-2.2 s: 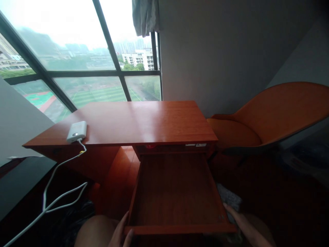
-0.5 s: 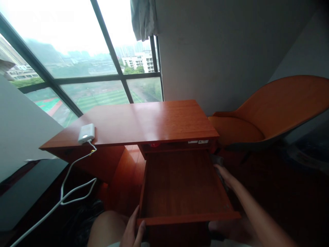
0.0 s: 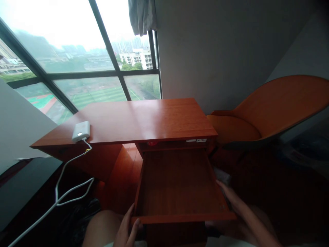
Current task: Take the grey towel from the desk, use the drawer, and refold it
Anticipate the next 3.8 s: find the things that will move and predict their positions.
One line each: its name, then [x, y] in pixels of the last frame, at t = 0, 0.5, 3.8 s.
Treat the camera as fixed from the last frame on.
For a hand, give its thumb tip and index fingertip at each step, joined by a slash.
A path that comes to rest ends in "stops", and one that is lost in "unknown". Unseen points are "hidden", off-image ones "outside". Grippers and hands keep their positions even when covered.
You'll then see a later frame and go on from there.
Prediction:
grey patterned towel: [222, 180] [229, 201] [160, 195]
wooden desk drawer: [181, 187] [179, 188] [181, 176]
left hand: [136, 219]/[133, 205] [135, 218]/[133, 204] [138, 206]/[138, 197]

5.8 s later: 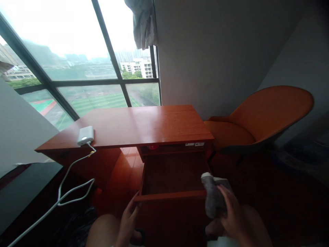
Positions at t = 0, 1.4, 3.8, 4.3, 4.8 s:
grey patterned towel: hidden [166, 191] hidden [217, 193] [219, 191]
left hand: [141, 202]/[138, 192] [140, 203]/[140, 192] [140, 192]/[143, 189] stops

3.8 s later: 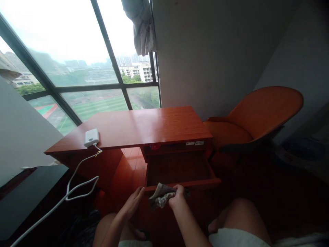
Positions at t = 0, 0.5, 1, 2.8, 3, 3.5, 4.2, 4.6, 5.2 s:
grey patterned towel: hidden [218, 189] [219, 186] [214, 190] [203, 190] [158, 192] [199, 186] [223, 192] [204, 200]
left hand: [145, 188]/[147, 187] [146, 189]/[147, 186] [146, 188]/[148, 188] [143, 191]/[145, 187] [142, 191]/[145, 187] [134, 197]/[139, 195] [143, 198]/[145, 195] stops

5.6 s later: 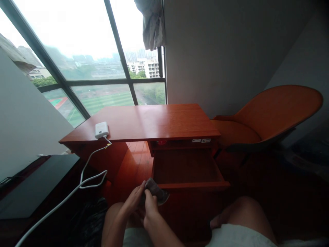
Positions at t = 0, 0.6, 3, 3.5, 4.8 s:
grey patterned towel: [156, 191] [196, 191] [203, 188] [192, 191] [189, 170]
wooden desk drawer: [187, 171] [185, 170] [180, 148] stops
left hand: [146, 184]/[149, 187] [151, 184]/[152, 184] [199, 202]/[199, 187] [183, 181]/[186, 178] [186, 175]/[185, 163]
right hand: [148, 189]/[147, 193] [202, 188]/[201, 187] unknown

